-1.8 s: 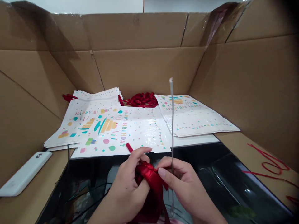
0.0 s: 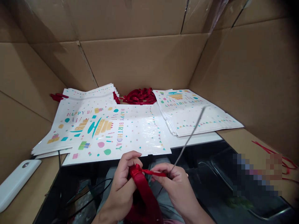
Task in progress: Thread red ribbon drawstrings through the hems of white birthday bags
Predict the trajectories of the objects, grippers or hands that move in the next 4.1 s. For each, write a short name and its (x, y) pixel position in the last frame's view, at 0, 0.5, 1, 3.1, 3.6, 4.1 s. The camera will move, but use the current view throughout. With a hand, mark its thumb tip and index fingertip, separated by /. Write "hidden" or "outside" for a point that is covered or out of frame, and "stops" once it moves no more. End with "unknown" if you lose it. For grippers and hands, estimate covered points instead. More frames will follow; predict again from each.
bundle of red ribbons: (145, 192) (142, 189) (144, 194) (145, 177) (132, 163) (135, 154)
long wire threading needle: (182, 151) (178, 158) (152, 196) hidden hidden hidden
left hand: (140, 172)/(136, 157) (139, 170)/(138, 154) (145, 186)/(147, 159) (137, 174)/(144, 163) (127, 160)/(129, 150) (131, 157)/(135, 145)
right hand: (151, 174)/(150, 174) (165, 169)/(163, 164) (150, 179)/(141, 182) unknown

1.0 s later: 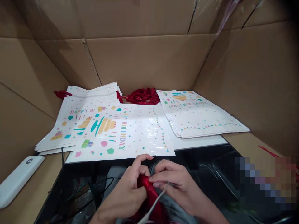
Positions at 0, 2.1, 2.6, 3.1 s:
bundle of red ribbons: (149, 196) (148, 178) (135, 164) (139, 154)
left hand: (150, 188)/(152, 160) (140, 175)/(148, 164) (131, 160)/(132, 150) (135, 158)/(139, 145)

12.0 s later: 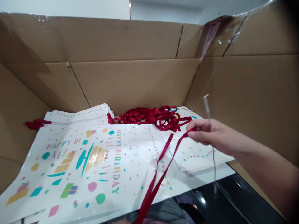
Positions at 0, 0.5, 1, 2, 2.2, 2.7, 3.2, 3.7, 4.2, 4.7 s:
long wire threading needle: (213, 143) (237, 119) (166, 170) outside outside outside outside outside outside outside
single red ribbon: (161, 174) (195, 140) (153, 188) outside outside outside outside outside outside hidden
right hand: (188, 133)/(190, 135) (222, 97)/(223, 104) (150, 189)/(158, 193) outside outside outside outside outside outside outside

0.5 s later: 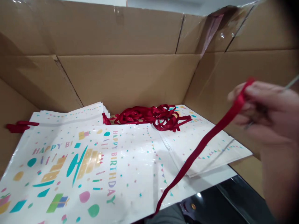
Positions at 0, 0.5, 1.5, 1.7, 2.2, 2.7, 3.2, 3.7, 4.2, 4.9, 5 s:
long wire threading needle: (252, 123) (168, 182) outside outside outside outside outside outside outside hidden hidden
single red ribbon: (201, 146) (154, 202) outside outside outside outside outside outside hidden hidden hidden
right hand: (235, 96)/(234, 105) (151, 208)/(159, 210) outside outside outside outside outside outside outside unknown

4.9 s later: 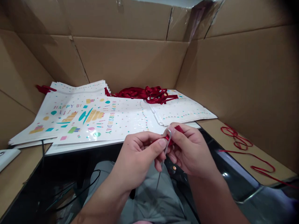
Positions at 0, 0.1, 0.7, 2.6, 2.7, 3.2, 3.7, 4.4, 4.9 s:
long wire threading needle: (163, 160) (159, 161) (158, 154) (150, 164) (152, 164) (154, 165) (153, 165) (153, 165) (155, 159)
single red ribbon: (172, 137) (167, 142) (153, 158) (142, 150) (143, 148) (144, 150) (143, 150) (143, 150) (147, 148)
left hand: (168, 141)/(169, 149) (165, 143)/(163, 145) (154, 159)/(155, 158) (138, 131)/(137, 135) (138, 131)/(137, 136) (138, 132)/(138, 137) (138, 133)/(139, 138) (139, 133)/(138, 137) (137, 141)/(140, 136)
right hand: (167, 129)/(165, 144) (162, 134)/(163, 148) (157, 151)/(154, 149) (142, 145)/(145, 155) (142, 144)/(144, 156) (143, 145)/(147, 155) (143, 146)/(149, 156) (142, 145)/(147, 156) (146, 144)/(151, 155)

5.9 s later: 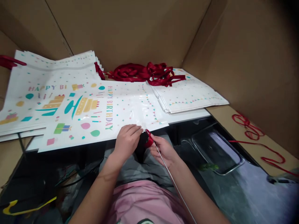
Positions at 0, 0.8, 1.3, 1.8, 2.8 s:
long wire threading needle: (169, 172) (161, 160) (159, 158) (152, 148) (144, 148)
single red ribbon: (149, 140) (147, 137) (145, 135) (144, 134) (139, 141)
white birthday bag: (103, 110) (104, 111) (103, 112) (100, 110) (94, 113)
left hand: (139, 133)/(144, 130) (140, 134)/(144, 133) (139, 134)/(143, 132) (140, 133)/(142, 126) (135, 136)/(137, 130)
right hand: (148, 133)/(152, 140) (146, 130)/(147, 140) (147, 135)/(148, 146) (149, 144)/(148, 154) (150, 184)/(142, 175)

